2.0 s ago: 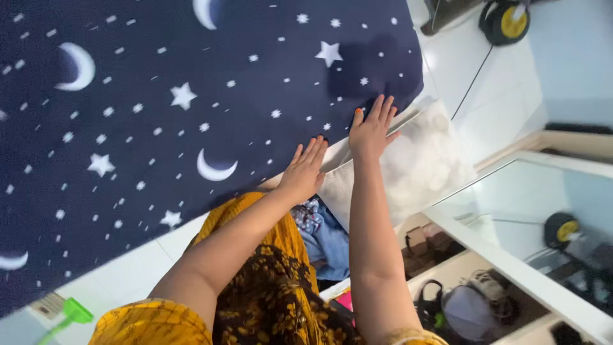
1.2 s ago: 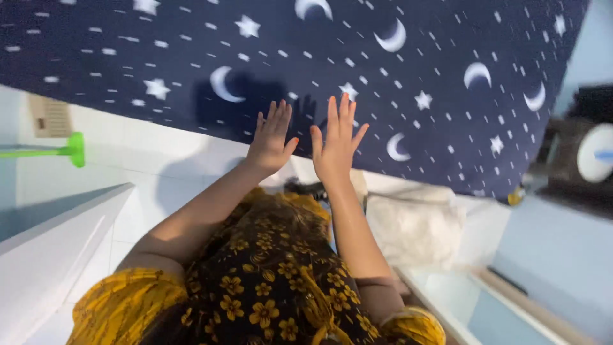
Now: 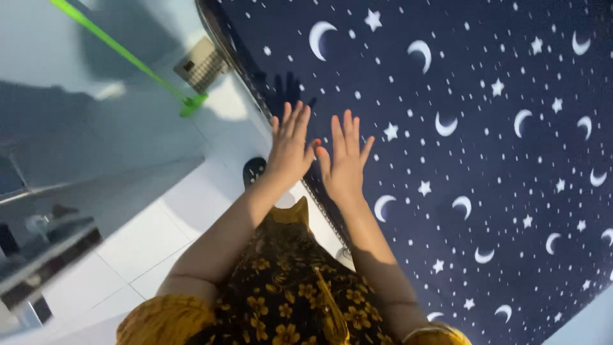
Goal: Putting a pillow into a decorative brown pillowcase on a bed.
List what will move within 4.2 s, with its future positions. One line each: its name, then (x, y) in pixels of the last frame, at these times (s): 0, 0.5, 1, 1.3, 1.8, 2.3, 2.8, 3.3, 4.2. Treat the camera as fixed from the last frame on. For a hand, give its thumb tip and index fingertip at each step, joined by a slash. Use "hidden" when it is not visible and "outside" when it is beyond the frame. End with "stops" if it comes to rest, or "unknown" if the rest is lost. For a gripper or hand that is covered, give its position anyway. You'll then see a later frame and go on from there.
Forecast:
white stained pillow: (447, 331) (447, 331) (447, 331) (447, 331) (447, 331) (447, 331) (447, 331) outside outside
left hand: (316, 141)/(305, 106) (302, 131)/(289, 95) (300, 117)/(291, 76) (329, 139)/(345, 101) (319, 228)/(348, 209) (331, 239)/(356, 229) (319, 233)/(334, 217) unknown
right hand: (318, 146)/(335, 115) (310, 137)/(329, 109) (317, 140)/(343, 112) (344, 156)/(377, 143) (333, 239)/(364, 244) (328, 247)/(347, 254) (328, 254)/(340, 261) (315, 231)/(321, 237) outside

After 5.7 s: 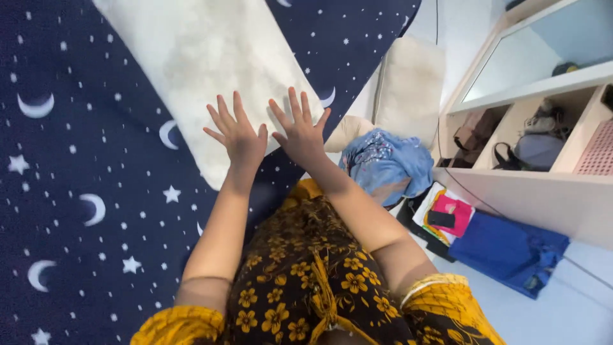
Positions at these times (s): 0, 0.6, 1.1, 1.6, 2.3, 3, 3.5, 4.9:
white embossed pillow: (412, 88) (412, 88) (412, 88) (304, 108) (418, 84) hidden (151, 15) (52, 128)
left hand: (265, 128)/(234, 95) (281, 130)/(270, 104) (290, 106)/(274, 94) (278, 124)/(269, 122) (363, 150)/(354, 139) (290, 149)/(248, 95) (158, 104)/(130, 98) (129, 149)/(64, 128)
right hand: (274, 138)/(270, 103) (283, 126)/(292, 101) (298, 101)/(315, 88) unknown

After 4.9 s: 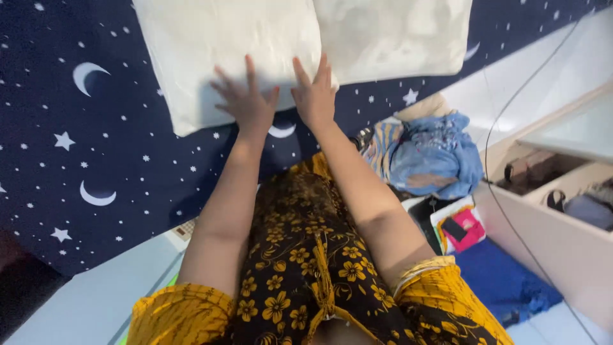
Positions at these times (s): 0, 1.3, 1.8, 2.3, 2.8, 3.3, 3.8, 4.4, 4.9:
brown patterned pillowcase: (415, 163) (415, 163) (286, 212) (299, 211) (339, 264) (385, 319) (399, 324) (403, 238) (298, 191)
left hand: (279, 90)/(246, 57) (284, 215)/(278, 190) unknown
right hand: (291, 95)/(293, 61) (282, 215)/(303, 198) (281, 209)/(294, 203) (293, 213)/(311, 210) (315, 278)/(327, 266) outside outside unknown

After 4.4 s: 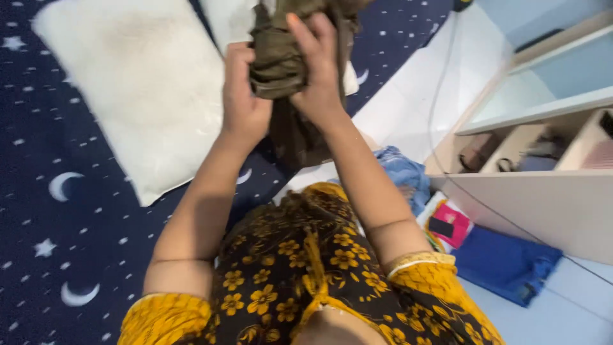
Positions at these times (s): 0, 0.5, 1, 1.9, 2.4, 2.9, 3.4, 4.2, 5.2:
brown patterned pillowcase: (302, 67) (265, 80) (295, 32) (284, 78) (265, 71) (292, 67) (240, 75) (252, 69) (210, 54)
left hand: (268, 79)/(257, 60) (266, 64)/(256, 39) outside (267, 90)/(259, 80) (251, 125)/(248, 95) (289, 138)/(285, 123) (234, 90)/(189, 73) (214, 110)/(208, 98) (148, 82)/(76, 41)
right hand: (275, 81)/(293, 28) (275, 84)/(275, 63) outside (294, 85)/(291, 62) (277, 62)/(285, 25) (292, 56)/(289, 45) (288, 33)/(280, 16) (291, 36)/(281, 16) outside

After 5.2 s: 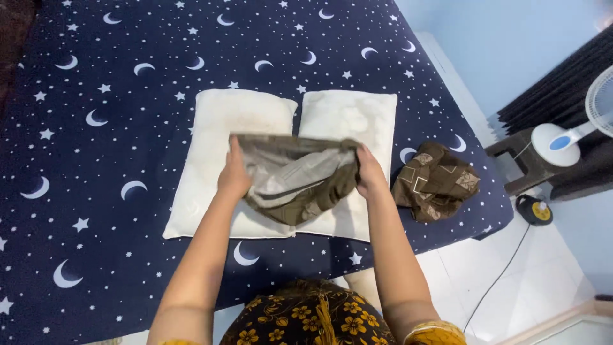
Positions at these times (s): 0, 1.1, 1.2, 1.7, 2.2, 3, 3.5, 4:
white stained pillow: (347, 139) (347, 139) (347, 139) (347, 139) (347, 139) (347, 139) (332, 165) (339, 172)
brown patterned pillowcase: (299, 177) (287, 187) (284, 186) (279, 184) (276, 197) (259, 205) (258, 202) (267, 191)
left hand: (248, 175)/(228, 135) (308, 234)/(316, 222) (317, 231)/(321, 215) (309, 221)/(315, 216) (300, 216)/(311, 200) (301, 210)/(283, 182) (279, 202)/(255, 180) (280, 208)/(263, 182)
right hand: (360, 149)/(352, 144) (336, 212)/(333, 199) (333, 213)/(331, 200) (337, 207)/(334, 195) (327, 210)/(328, 193) (337, 200)/(370, 192) (353, 195)/(364, 202) (376, 172)/(386, 171)

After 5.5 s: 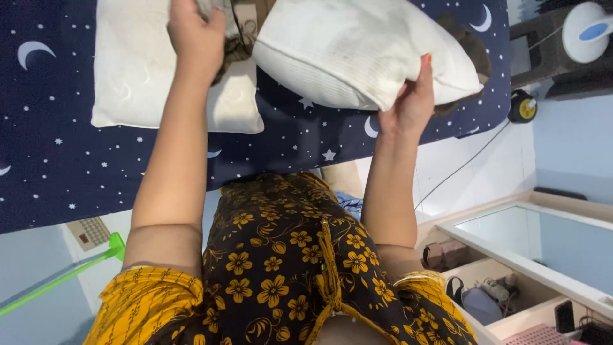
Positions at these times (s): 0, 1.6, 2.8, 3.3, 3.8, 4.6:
white stained pillow: (359, 53) hidden (179, 21) hidden (243, 54) (262, 98)
brown patterned pillowcase: (238, 34) (230, 66) (214, 65) hidden hidden (199, 85)
left hand: (218, 9)/outside outside (201, 25)/outside unknown
right hand: (429, 58)/(412, 43) (346, 84)/(368, 66) (278, 73)/(297, 11) (297, 114)/(295, 47) (292, 49)/(307, 12) (246, 120)/(254, 71)

